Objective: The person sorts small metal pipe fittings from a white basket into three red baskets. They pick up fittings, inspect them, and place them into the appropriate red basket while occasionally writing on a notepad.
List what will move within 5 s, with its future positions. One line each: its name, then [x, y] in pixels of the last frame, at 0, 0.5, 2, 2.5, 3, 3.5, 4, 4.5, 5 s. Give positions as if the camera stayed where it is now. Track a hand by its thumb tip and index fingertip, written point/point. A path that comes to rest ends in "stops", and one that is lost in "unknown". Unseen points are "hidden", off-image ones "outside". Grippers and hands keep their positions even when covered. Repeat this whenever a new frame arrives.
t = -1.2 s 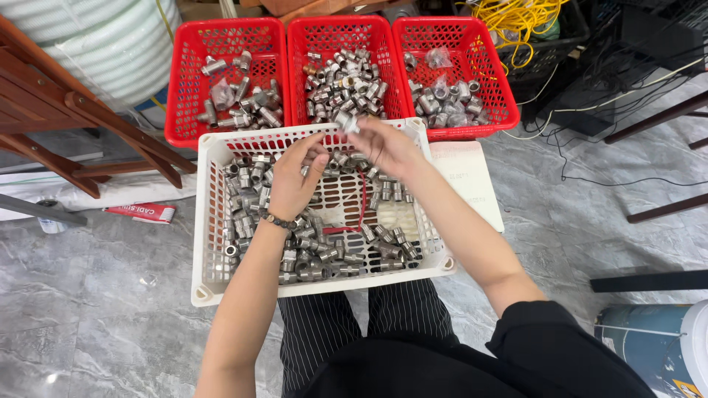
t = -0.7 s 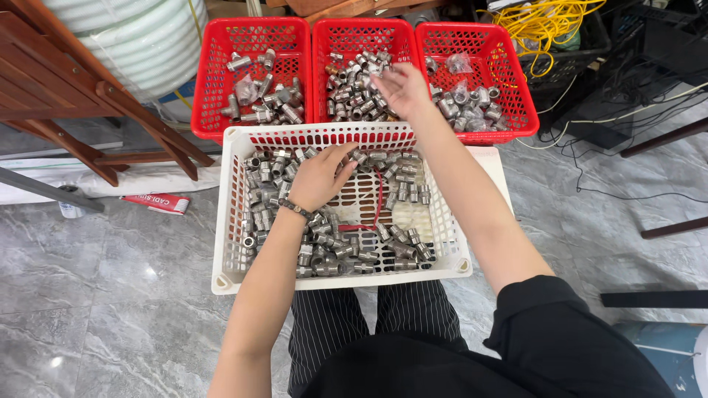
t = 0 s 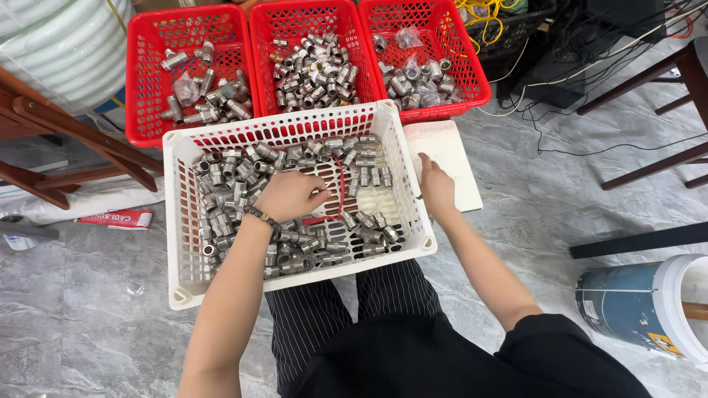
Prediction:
dark pen: [419, 197] [422, 185] [464, 147] [463, 147] [419, 196] stops
silver metal tee fitting: hidden hidden hidden hidden hidden hidden [268, 167] [301, 147] [302, 142]
left hand: [327, 191]/[321, 198] [323, 189]/[320, 194] [321, 189]/[320, 193] [319, 188]/[318, 191] [274, 169]/[277, 166] [271, 183]/[267, 184] [286, 172]/[271, 169] [294, 152]/[292, 136] [296, 155]/[294, 134]
right hand: [423, 178]/[420, 156] [425, 185]/[418, 176] [435, 133]/[439, 140] [433, 135]/[437, 141] [409, 164]/[406, 163] [409, 112]/[401, 99] [316, 146]/[304, 140] [310, 158]/[306, 133] [311, 150]/[310, 131]

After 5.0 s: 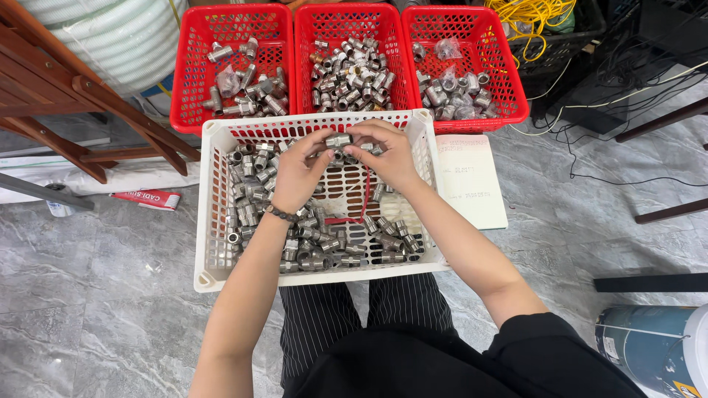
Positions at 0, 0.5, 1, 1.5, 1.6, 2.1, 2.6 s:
silver metal tee fitting: [338, 140] [341, 143] [337, 152] [341, 146] [341, 147] [389, 79] hidden
left hand: [331, 153]/[331, 132] [334, 156]/[334, 137] [342, 160]/[342, 143] [332, 151]/[329, 140] [331, 150]/[329, 146] [332, 143]/[328, 134] [332, 145]/[331, 134]
right hand: [347, 149]/[348, 130] [344, 155]/[345, 134] [344, 155]/[336, 132] [351, 145]/[348, 135] [351, 144]/[347, 143] [404, 82]/[399, 81] [452, 89]/[448, 89]

